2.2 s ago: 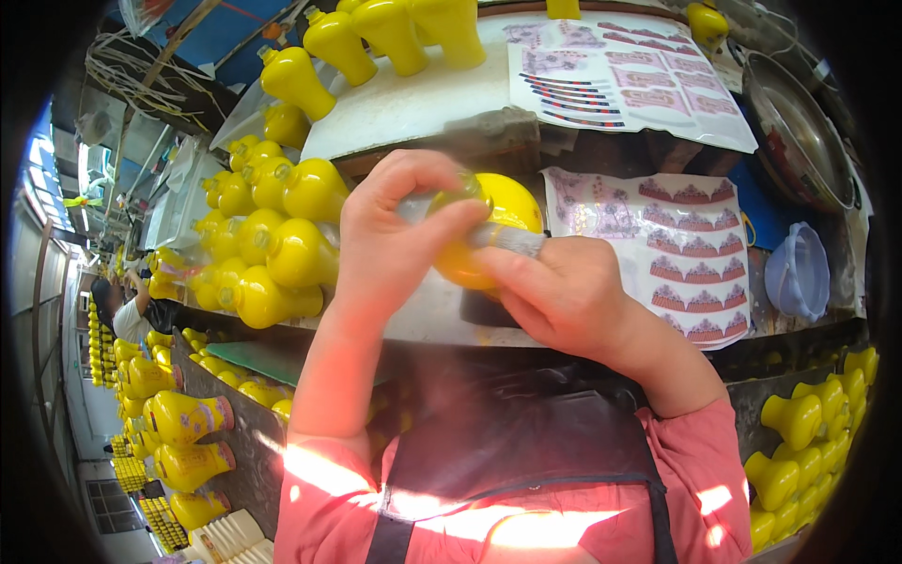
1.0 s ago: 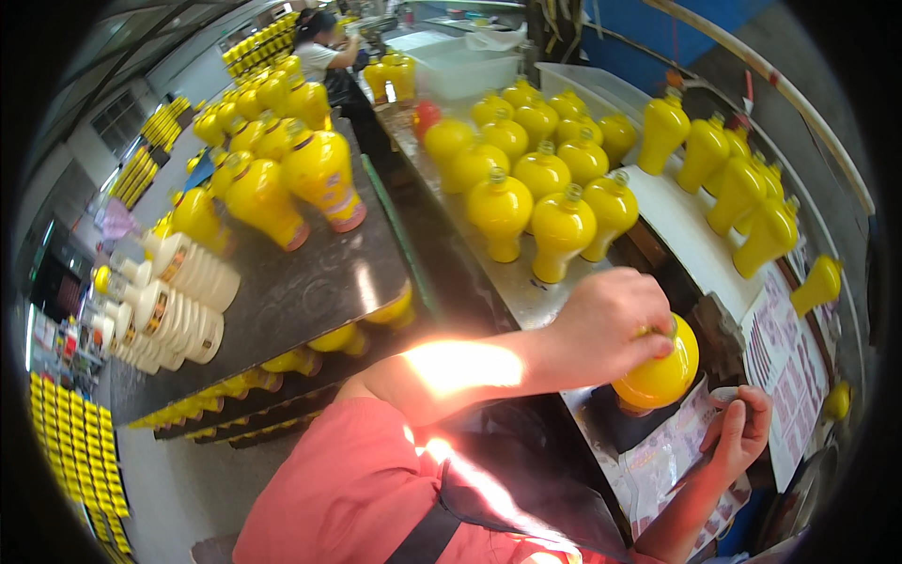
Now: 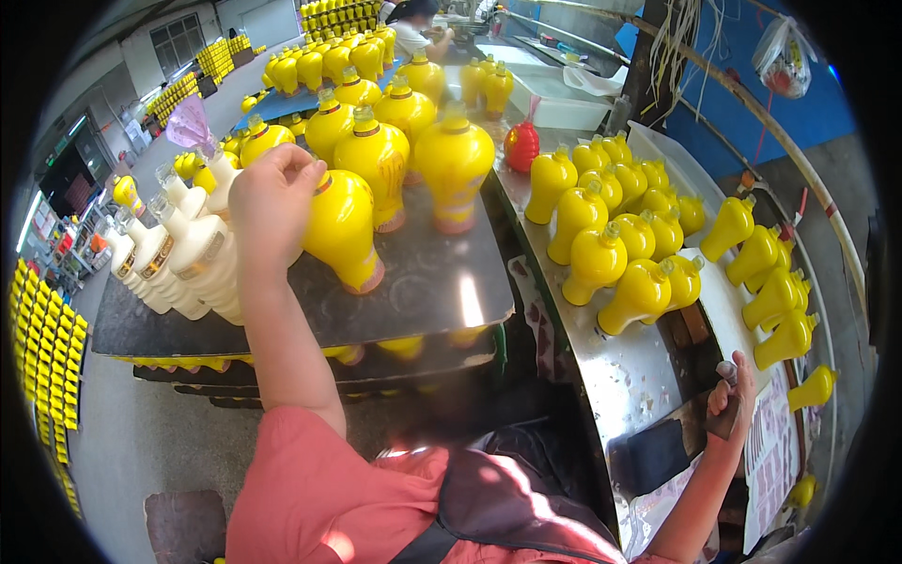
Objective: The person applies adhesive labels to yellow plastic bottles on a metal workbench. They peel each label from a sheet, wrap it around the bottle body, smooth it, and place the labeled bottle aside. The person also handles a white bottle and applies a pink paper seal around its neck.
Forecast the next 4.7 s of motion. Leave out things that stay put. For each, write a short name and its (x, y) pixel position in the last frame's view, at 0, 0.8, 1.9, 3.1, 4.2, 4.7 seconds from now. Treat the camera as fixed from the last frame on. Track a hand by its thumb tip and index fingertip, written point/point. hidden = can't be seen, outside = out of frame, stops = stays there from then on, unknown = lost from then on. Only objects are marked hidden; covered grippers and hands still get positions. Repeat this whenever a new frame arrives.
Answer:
cream ribbed bottle with gold label: (228, 190) hidden hidden (281, 217) (452, 113) (696, 423)
pink paper slip: (190, 127) (190, 127) (190, 127) (205, 117) hidden (797, 335)
brown pointed scraper tool: (724, 405) (666, 493) hidden (677, 420) (682, 428) (682, 494)
left hand: (316, 167)/(306, 171) (327, 166)/(322, 143) (563, 361)/(580, 358) (248, 149)/(201, 142) unknown
right hand: (745, 361)/(736, 351) (685, 450)/(677, 453) (707, 434)/(708, 428) (667, 394)/(666, 400) (685, 382)/(682, 380) (695, 448)/(712, 417)

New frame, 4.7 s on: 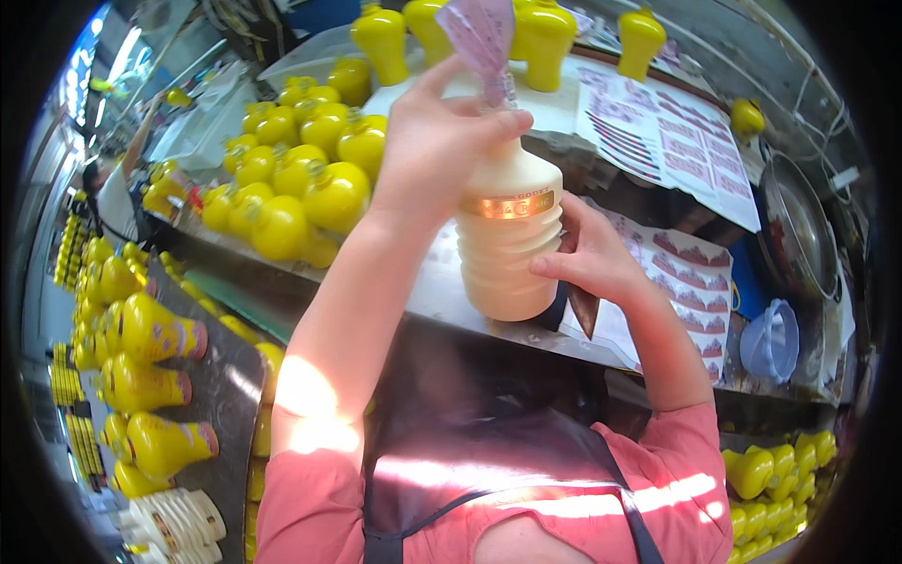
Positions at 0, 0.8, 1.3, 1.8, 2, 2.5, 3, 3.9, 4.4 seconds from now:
cream ribbed bottle with gold label: (509, 233) (556, 201) (554, 180) (548, 171) stops
pink paper slip: (479, 35) (581, 76) (589, 120) (529, 213) (516, 226) (517, 238) (533, 231) (533, 218) (548, 246)
brown pointed scraper tool: (584, 303) (620, 156) (602, 205) (581, 299) (574, 311) (574, 292) (586, 278) (575, 288) (559, 357)
left hand: (522, 117)/(484, 68) (579, 135)/(556, 94) (573, 168)/(539, 123) (509, 219)/(514, 219) (492, 229)/(499, 233) (499, 279)/(506, 283) (515, 284)/(524, 291) (511, 257)/(529, 251) (521, 292)/(517, 287)
right hand: (529, 260)/(524, 203) (594, 82)/(588, 85) (587, 133)/(580, 144) (554, 233)/(547, 243) (548, 247)/(543, 260) (534, 227)/(539, 247) (536, 222)/(546, 233) (560, 210)/(553, 221) (528, 301)/(534, 264)

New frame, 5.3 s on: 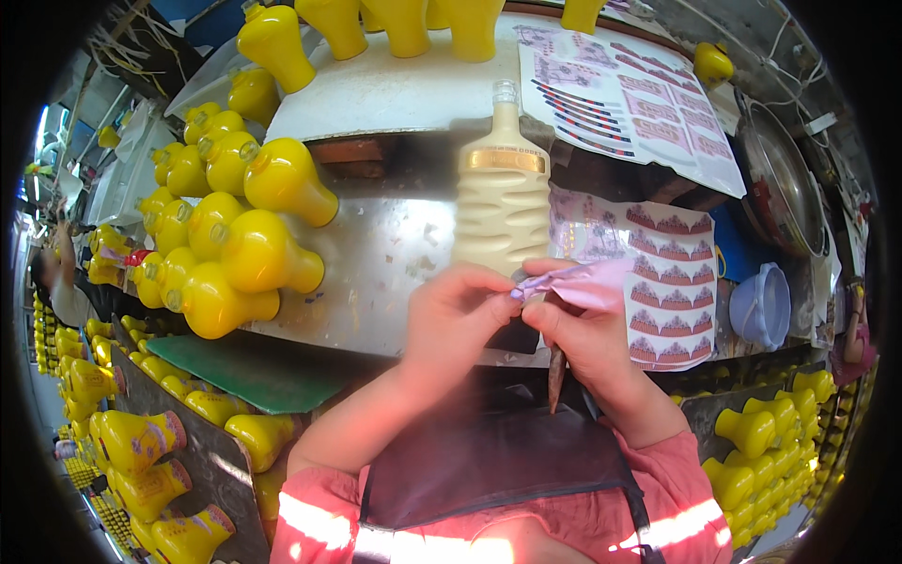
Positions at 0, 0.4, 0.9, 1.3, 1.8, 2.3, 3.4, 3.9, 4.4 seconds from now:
cream ribbed bottle with gold label: (503, 204) (505, 216) (505, 224) (517, 239) (516, 253) (518, 254) (501, 223) (502, 215) (502, 215)
pink paper slip: (578, 285) (638, 188) (588, 78) (630, 78) (572, 44) (515, 56) (510, 67) stops
brown pointed scraper tool: (557, 375) (622, 257) (593, 158) (604, 145) (630, 190) (624, 190) hidden (585, 249) (606, 252)
folded white paper wrapper with barcode: hidden hidden hidden hidden hidden hidden hidden (559, 177) (579, 182)
left hand: (515, 302)/(512, 289) (482, 135)/(467, 129) (518, 166)/(475, 115) (532, 161)/(518, 135) (539, 180)/(523, 144) (525, 172)/(516, 149) (480, 177)/(468, 139) (587, 295)/(597, 258) (563, 185)/(566, 193)
right hand: (525, 301)/(528, 276) (590, 181)/(588, 170) (557, 83)/(556, 80) (571, 52)/(564, 38) (549, 81)/(521, 83) (522, 86)/(484, 93) (561, 185)/(564, 179) (587, 199)/(585, 188) (601, 197)/(597, 190)

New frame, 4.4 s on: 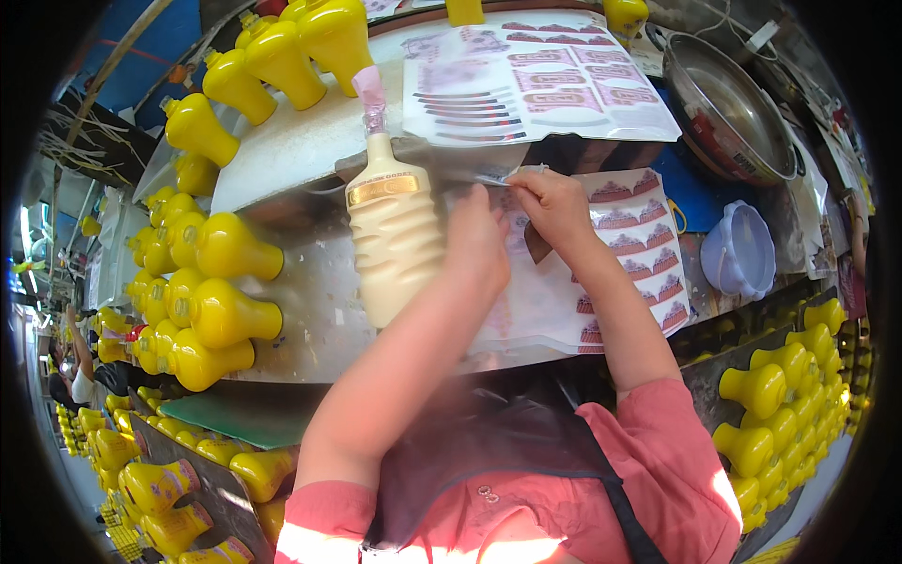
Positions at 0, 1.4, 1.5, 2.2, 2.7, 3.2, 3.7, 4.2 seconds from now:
brown pointed scraper tool: (537, 241) (586, 226) (589, 223) (653, 232) (686, 332) (624, 461) (634, 365) (685, 331)
folded white paper wrapper with barcode: (490, 179) (514, 175) (518, 172) (556, 177) (586, 248) (530, 294) (556, 274) (590, 205)
left hand: (473, 187)/(486, 192) (470, 172)/(470, 165) (471, 174)/(471, 165) (493, 187)/(491, 181) (509, 266)/(513, 253) (507, 256)/(534, 241) (508, 270)/(523, 224) (508, 199)/(538, 173)
right hand: (518, 187)/(512, 181) (543, 186)/(549, 195) (547, 182)/(550, 190) (614, 193)/(606, 196) (659, 268)/(646, 267) (587, 409)/(587, 370) (617, 290)/(608, 266) (678, 246)/(672, 193)

